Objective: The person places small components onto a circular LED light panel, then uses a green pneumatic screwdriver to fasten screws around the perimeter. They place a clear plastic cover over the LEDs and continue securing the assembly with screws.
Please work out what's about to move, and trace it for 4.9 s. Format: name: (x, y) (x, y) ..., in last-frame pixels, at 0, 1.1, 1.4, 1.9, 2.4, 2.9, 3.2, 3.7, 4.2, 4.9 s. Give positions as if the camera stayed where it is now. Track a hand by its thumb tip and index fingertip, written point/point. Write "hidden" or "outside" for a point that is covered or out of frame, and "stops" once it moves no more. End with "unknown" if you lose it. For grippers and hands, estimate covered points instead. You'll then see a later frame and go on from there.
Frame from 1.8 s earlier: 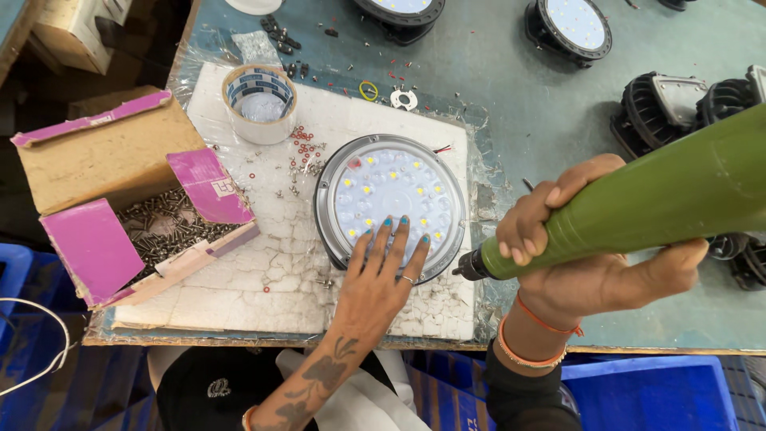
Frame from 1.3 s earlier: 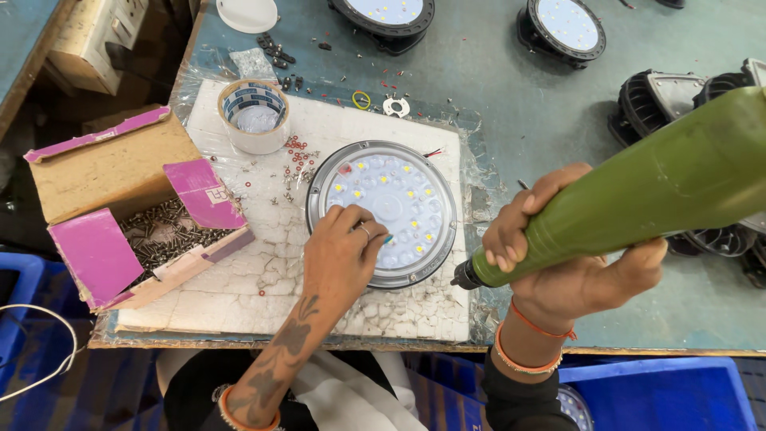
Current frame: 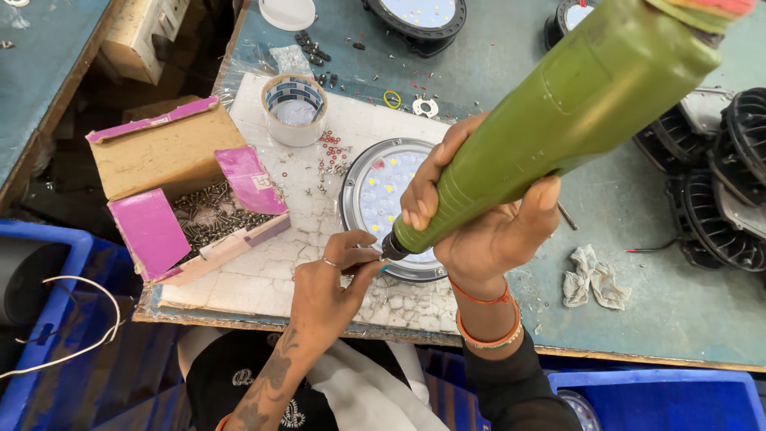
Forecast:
green pneumatic screwdriver: (545, 120) (501, 153) (491, 144) (493, 147) (502, 163) (490, 174) (487, 177) (498, 170) (659, 221) (666, 219)
round LED light with clear cover: (407, 207) (407, 207) (407, 207) (407, 207) (407, 207) (405, 209) (406, 207) (411, 207) (429, 226) (431, 227)
small metal screw: (382, 257) (366, 252) (365, 240) (361, 242) (358, 246) hidden hidden hidden hidden hidden
left hand: (379, 264)/(364, 237) (367, 269)/(354, 224) (370, 268)/(352, 225) (380, 271)/(353, 221) (380, 271)/(351, 219) (366, 271)/(382, 211) (366, 266)/(383, 209) (375, 262)/(384, 207) (423, 297)/(408, 242) (378, 213)/(376, 184)
right hand: (571, 190)/(450, 166) (500, 206)/(427, 177) (496, 193)/(422, 170) (505, 197)/(427, 171) (505, 209)/(428, 181) (491, 222)/(415, 191) (488, 220)/(412, 196) (508, 219)/(426, 196) outside/(606, 233) (721, 276)/(592, 222)

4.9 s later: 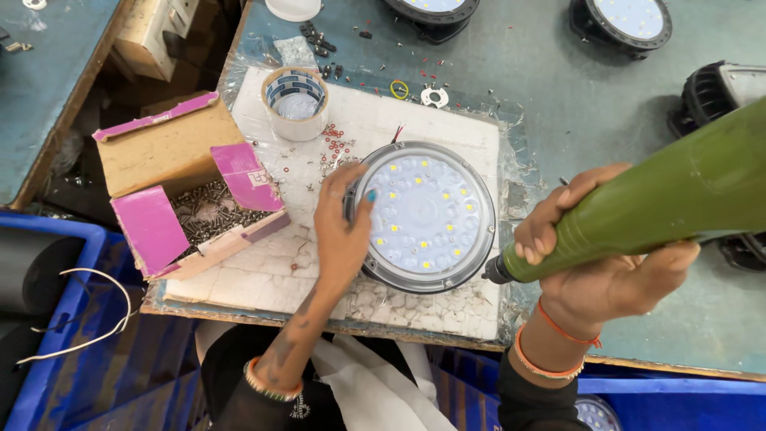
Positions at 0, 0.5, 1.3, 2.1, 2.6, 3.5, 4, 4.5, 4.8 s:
green pneumatic screwdriver: (646, 201) (636, 214) (597, 177) (546, 184) (529, 162) (470, 151) (448, 162) (453, 173) (472, 176)
round LED light with clear cover: (423, 215) (411, 214) (411, 214) (411, 214) (411, 214) (411, 214) (407, 210) stops
small metal screw: hidden hidden (358, 283) (383, 287) (378, 275) (347, 247) hidden hidden hidden
left hand: (364, 202)/(361, 172) (342, 279)/(347, 270) (353, 291)/(354, 272) (378, 297)/(381, 285) (372, 281)/(371, 267) (376, 290)/(367, 257) (382, 280)/(366, 251) (383, 279)/(370, 245) (384, 278)/(372, 240)
right hand: (698, 262)/(574, 207) (696, 281)/(555, 227) (669, 238)/(511, 202) (582, 258)/(447, 211) (533, 238)/(432, 195) (465, 210)/(403, 181) (450, 214)/(394, 185) (448, 225)/(394, 189) (475, 224)/(408, 196)

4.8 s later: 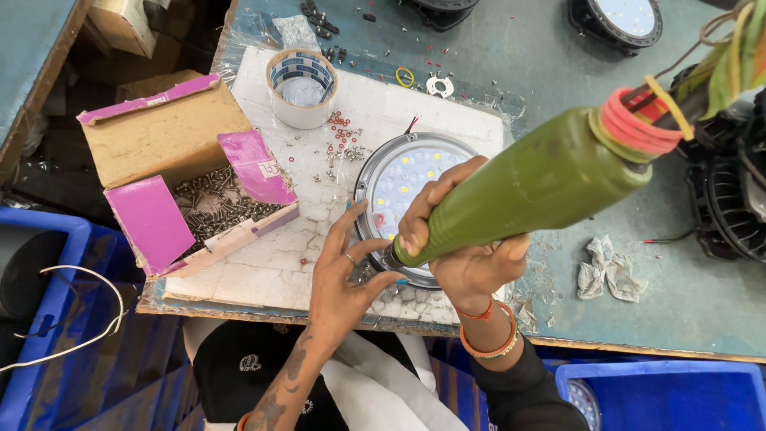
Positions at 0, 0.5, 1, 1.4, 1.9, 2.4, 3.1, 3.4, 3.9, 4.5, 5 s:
green pneumatic screwdriver: (527, 186) (685, 203) (733, 205) (734, 204) (685, 217) (645, 246) (649, 244) (660, 248) (666, 234) (680, 233) (678, 233)
round LED light with clear cover: (425, 208) (433, 214) (452, 219) (452, 223) (442, 222) (447, 232) stops
left hand: (402, 281)/(391, 241) (387, 163)/(379, 126) (405, 249)/(382, 217) (387, 202)/(377, 161) (401, 196)/(378, 167) (288, 278)/(296, 251) (351, 307)/(362, 279) (354, 320)/(359, 290) (361, 333)/(361, 302) (304, 245)/(303, 240) (317, 251)/(317, 241)
right hand: (537, 239)/(446, 201) (715, 269)/(574, 218) outside/(622, 213) outside/(621, 214) (735, 279)/(598, 216) (719, 308)/(587, 231) (723, 305)/(582, 241) (729, 309)/(590, 246) (705, 301)/(576, 246) (711, 307)/(581, 241) (704, 299)/(572, 242)

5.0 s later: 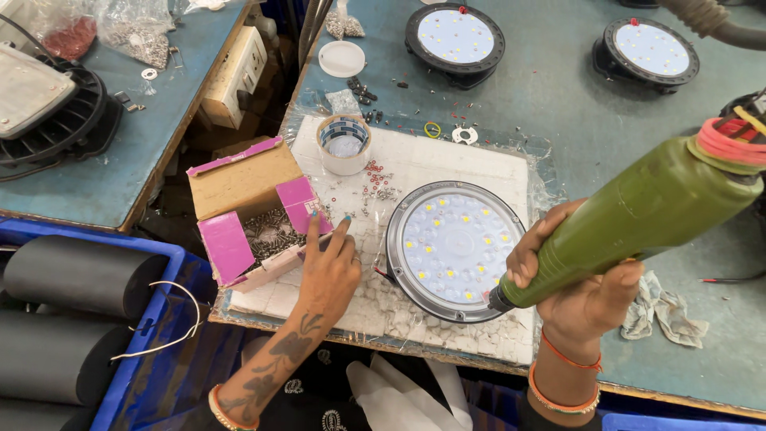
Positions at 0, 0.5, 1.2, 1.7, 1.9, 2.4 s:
green pneumatic screwdriver: (628, 219) (625, 194) (615, 172) (623, 197) (628, 201) (622, 207)
small metal screw: hidden (400, 278) (451, 310) (454, 315) stops
left hand: (348, 266)/(348, 257) (385, 286)/(394, 269) (438, 311)/(443, 300) (447, 320)/(448, 306) (447, 323)/(449, 309) (451, 320)/(454, 302)
right hand: (645, 271)/(550, 238) (653, 257)/(539, 223) (647, 244)/(527, 214) (654, 268)/(525, 232) (658, 270)/(527, 233) (649, 276)/(524, 235)

